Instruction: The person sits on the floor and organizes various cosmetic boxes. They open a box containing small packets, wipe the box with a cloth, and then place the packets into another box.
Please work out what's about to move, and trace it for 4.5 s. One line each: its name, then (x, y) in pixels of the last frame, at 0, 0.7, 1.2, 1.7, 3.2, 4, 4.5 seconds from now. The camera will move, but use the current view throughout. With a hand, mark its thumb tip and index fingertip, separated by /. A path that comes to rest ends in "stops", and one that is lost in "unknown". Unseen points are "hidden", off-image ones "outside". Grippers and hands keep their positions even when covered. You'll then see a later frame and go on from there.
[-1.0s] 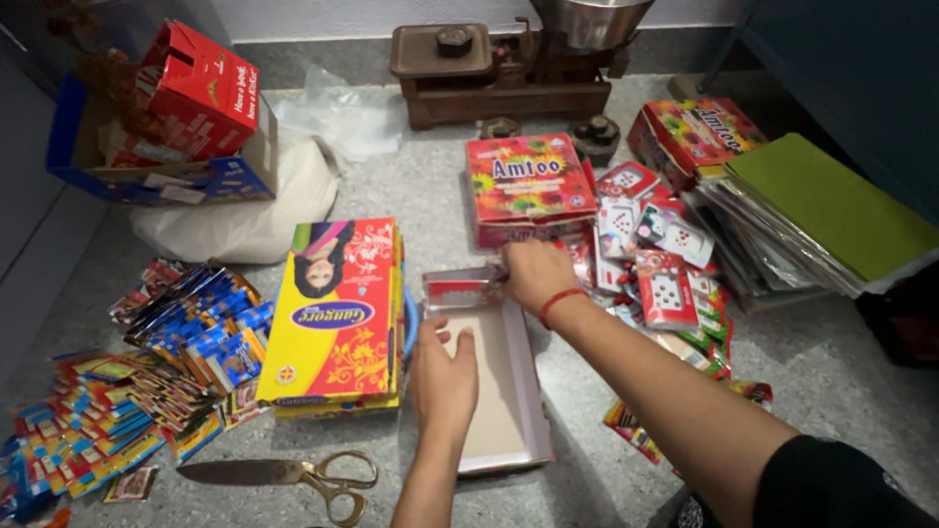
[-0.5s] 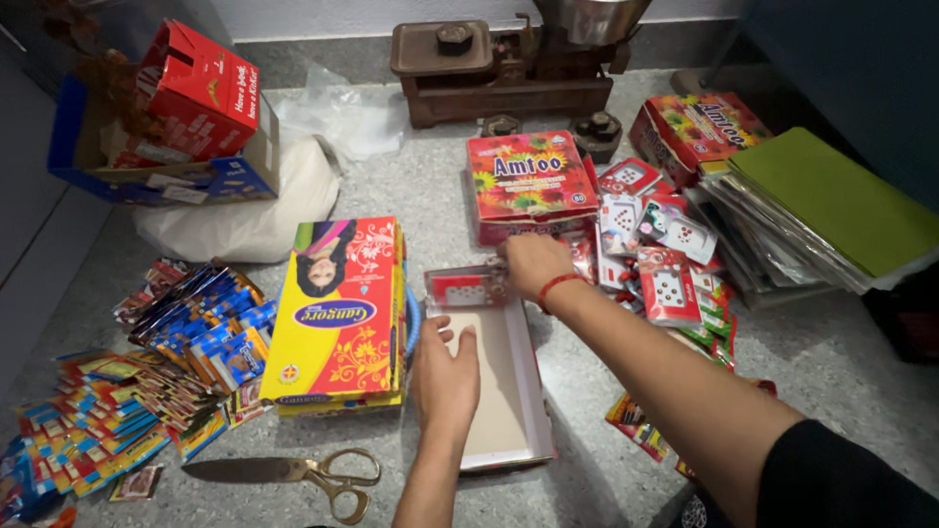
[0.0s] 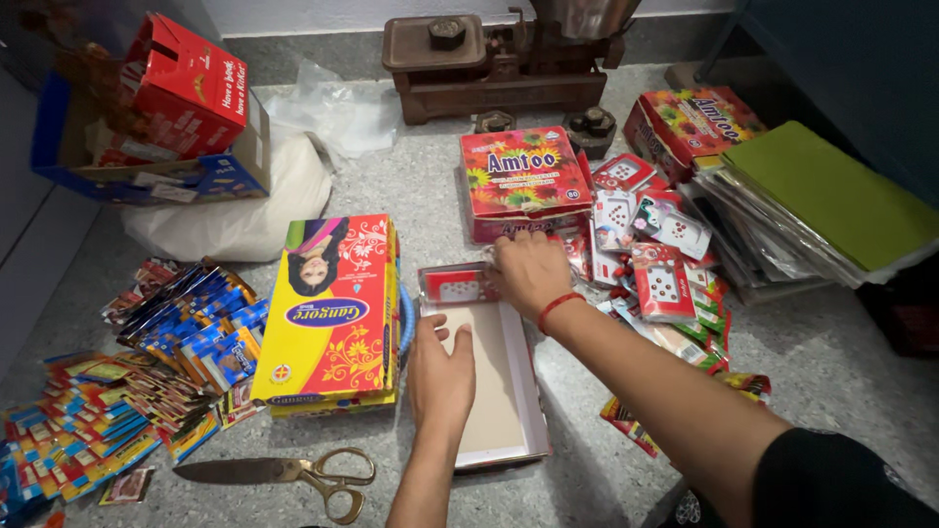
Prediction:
red playing-card packet: (662, 285) (662, 285) (657, 266) (660, 260) (510, 360) (505, 362) (502, 359)
small patterned cloth: (491, 265) (547, 257) hidden hidden (518, 303) (516, 316) (531, 298)
left hand: (463, 328)/(439, 320) (465, 328)/(445, 320) (468, 334)/(448, 325) (475, 343)/(457, 334) (483, 331)/(492, 296) (462, 317)/(492, 305) (457, 322)/(490, 309)
right hand: (496, 269)/(509, 257) (532, 259)/(556, 248) (634, 292)/(686, 268) (633, 291)/(685, 268) (518, 327)/(517, 282) (535, 344)/(524, 298) (540, 327)/(547, 275)

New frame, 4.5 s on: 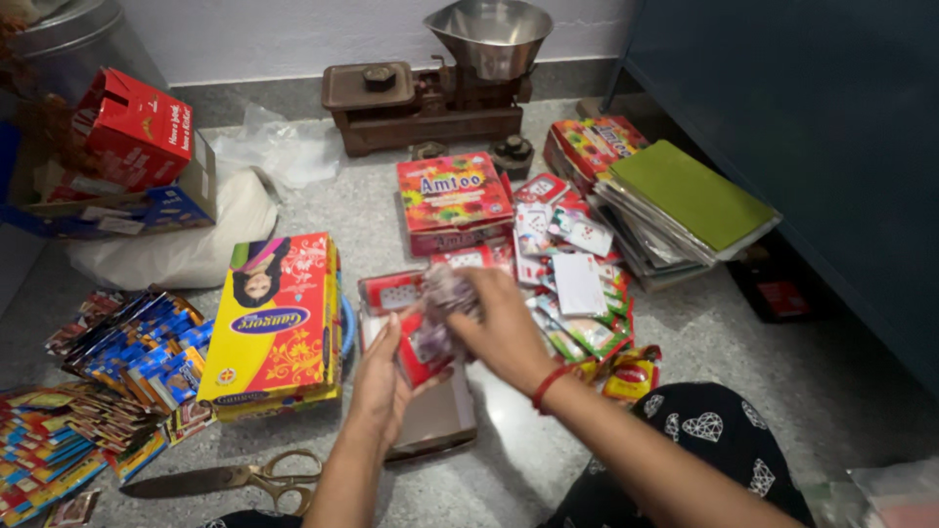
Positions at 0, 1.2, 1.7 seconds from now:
red playing-card packet: (425, 345) (422, 341) (427, 317)
small patterned cloth: (448, 292) (436, 294) (387, 353)
left hand: (388, 318)/(419, 308) (390, 313)/(421, 301) (349, 307)/(401, 299)
right hand: (456, 316)/(460, 273) (440, 320)/(443, 277) (414, 384)/(380, 326)

